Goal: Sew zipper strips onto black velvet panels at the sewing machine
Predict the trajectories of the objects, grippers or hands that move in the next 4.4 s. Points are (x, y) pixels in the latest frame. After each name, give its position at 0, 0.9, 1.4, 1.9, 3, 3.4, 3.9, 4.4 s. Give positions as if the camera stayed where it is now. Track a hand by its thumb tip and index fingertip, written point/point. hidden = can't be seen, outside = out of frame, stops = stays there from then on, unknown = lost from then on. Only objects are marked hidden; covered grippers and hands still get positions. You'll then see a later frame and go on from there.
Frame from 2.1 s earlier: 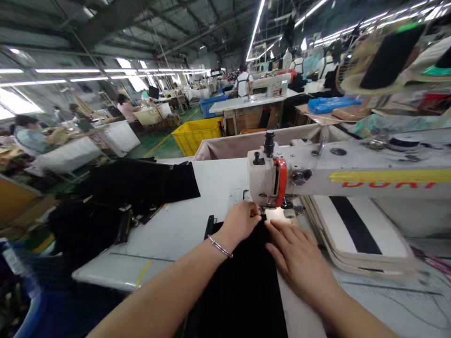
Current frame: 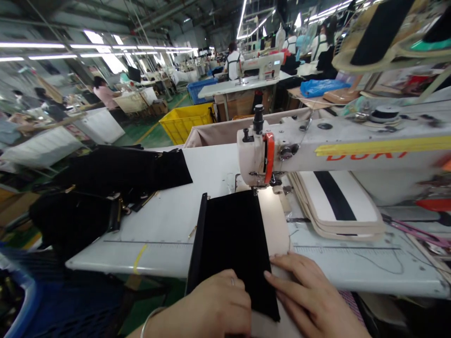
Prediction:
black velvet panel with zipper: (231, 246) (233, 239) (234, 249) (233, 247) (231, 217) (231, 201) (228, 183) (228, 170)
beige backing panel: (275, 230) (283, 256) (281, 246) (283, 255) (272, 218) (271, 212) (269, 202) (268, 196)
left hand: outside (259, 286)/(268, 274) outside (238, 331)/(257, 310) (259, 271)/(265, 259) (253, 252)/(263, 248) (251, 224)/(260, 221) (251, 203)/(255, 204)

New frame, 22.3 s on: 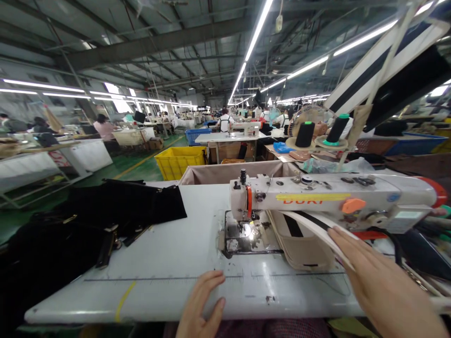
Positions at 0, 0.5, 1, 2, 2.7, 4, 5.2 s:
beige backing panel: (321, 230) (271, 299) (253, 295) (242, 268) (245, 276) (253, 297) (269, 306)
black velvet panel with zipper: (163, 204) (163, 204) (163, 204) (163, 204) (160, 227) (204, 296) (225, 298)
left hand: (220, 299)/(222, 282) (239, 264)/(235, 252) (246, 261)/(250, 249) (226, 247)/(231, 235) (178, 211)/(181, 200) (235, 236)/(235, 235) (238, 232)/(239, 232)

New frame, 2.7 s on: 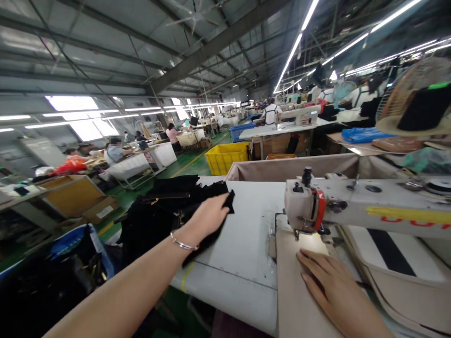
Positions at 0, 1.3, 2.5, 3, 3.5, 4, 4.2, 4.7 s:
beige backing panel: (303, 296) (318, 327) outside outside outside outside (327, 280) (329, 292)
black velvet panel with zipper: (211, 218) (259, 295) (282, 302) (282, 305) (278, 302) (279, 303) (278, 275) (276, 282)
left hand: (228, 207)/(230, 196) (290, 245)/(290, 243) (293, 241)/(294, 240) (295, 244)/(299, 243) (295, 250)/(301, 244) (297, 264)/(303, 255) outside outside
right hand: (307, 279)/(298, 257) (313, 273)/(304, 252) (307, 270)/(303, 248) (306, 272)/(302, 249) (307, 272)/(302, 249) (312, 285)/(305, 262) outside/(320, 312) outside/(320, 335)

